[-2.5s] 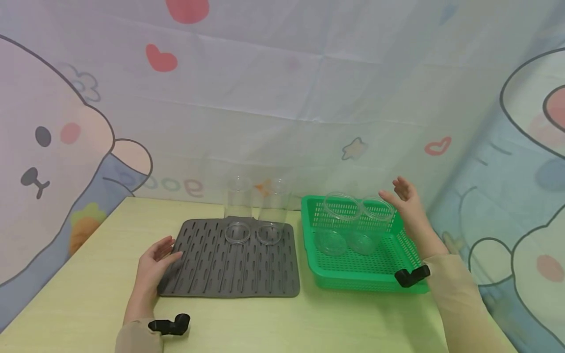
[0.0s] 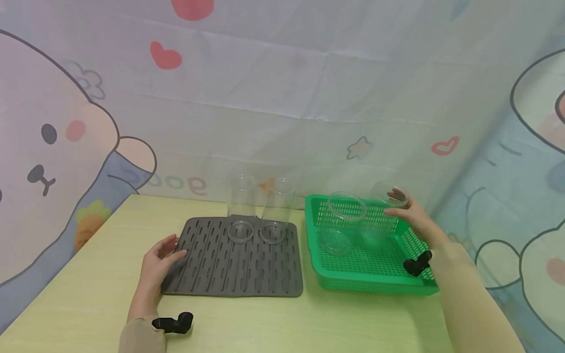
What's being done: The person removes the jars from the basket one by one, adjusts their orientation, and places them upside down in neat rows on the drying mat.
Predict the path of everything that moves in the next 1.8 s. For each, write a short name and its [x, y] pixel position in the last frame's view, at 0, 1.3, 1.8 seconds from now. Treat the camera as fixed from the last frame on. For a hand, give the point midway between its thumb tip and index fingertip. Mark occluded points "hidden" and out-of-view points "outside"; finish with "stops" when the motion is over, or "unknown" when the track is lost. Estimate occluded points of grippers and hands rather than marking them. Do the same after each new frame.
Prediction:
clear wide plastic jar: [380, 214] [387, 173] [349, 179]
left hand: [183, 239] [188, 230] [209, 220]
right hand: [380, 197] [379, 160] [344, 166]

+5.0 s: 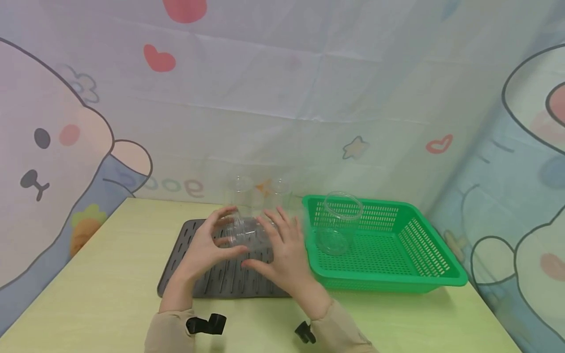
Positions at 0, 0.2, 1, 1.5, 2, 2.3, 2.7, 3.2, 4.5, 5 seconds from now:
clear wide plastic jar: [269, 227] [264, 222] [259, 215] [263, 218] [266, 219] [266, 219] [263, 218] [256, 217] [234, 213] [221, 208]
left hand: [243, 223] [238, 220] [231, 216] [234, 218] [236, 219] [236, 219] [234, 220] [224, 220] [181, 227] [174, 235]
right hand: [252, 237] [262, 225] [297, 210] [284, 213] [279, 215] [278, 215] [276, 215] [274, 213] [249, 203] [232, 205]

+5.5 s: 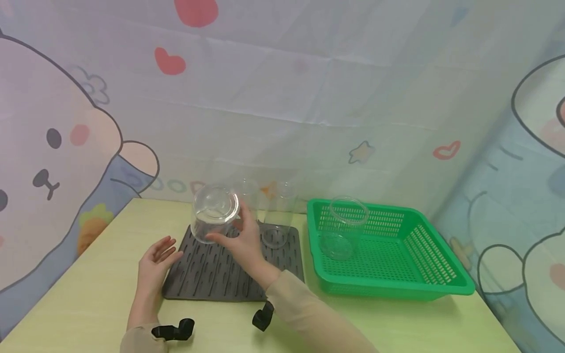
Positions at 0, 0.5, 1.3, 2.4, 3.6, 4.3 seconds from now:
clear wide plastic jar: [215, 213] [206, 218] stops
right hand: [221, 210] [213, 214] [212, 216] [212, 207] [206, 214] [221, 222]

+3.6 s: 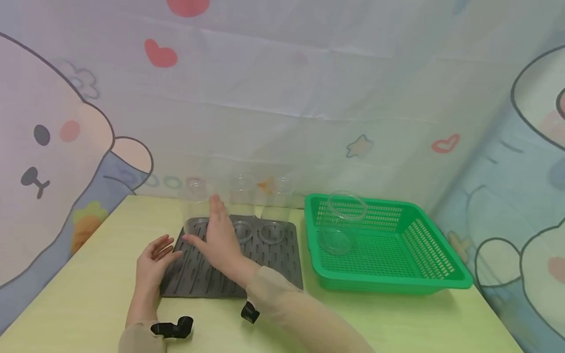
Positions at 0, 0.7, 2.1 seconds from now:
right hand: [202, 211] [217, 220] [342, 180]

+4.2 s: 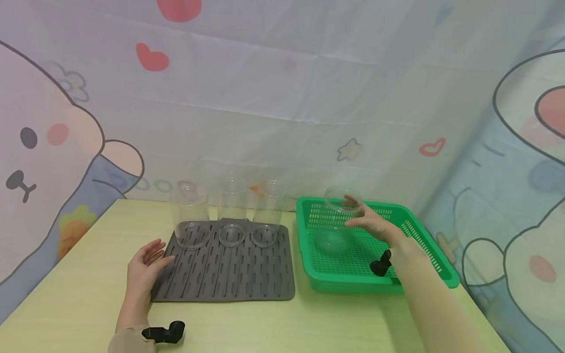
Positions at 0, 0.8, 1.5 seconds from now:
clear wide plastic jar: [338, 222] [343, 203] [329, 184]
left hand: [170, 244] [175, 235] [199, 223]
right hand: [338, 207] [345, 189] [327, 177]

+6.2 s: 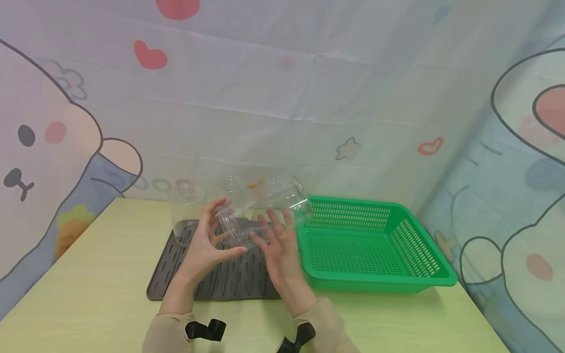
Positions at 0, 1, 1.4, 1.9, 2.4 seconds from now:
clear wide plastic jar: [264, 212] [264, 231] [261, 242] [264, 251] [265, 251]
left hand: [237, 219] [214, 214] stops
right hand: [278, 211] [273, 224] [267, 232] [270, 239] [271, 242]

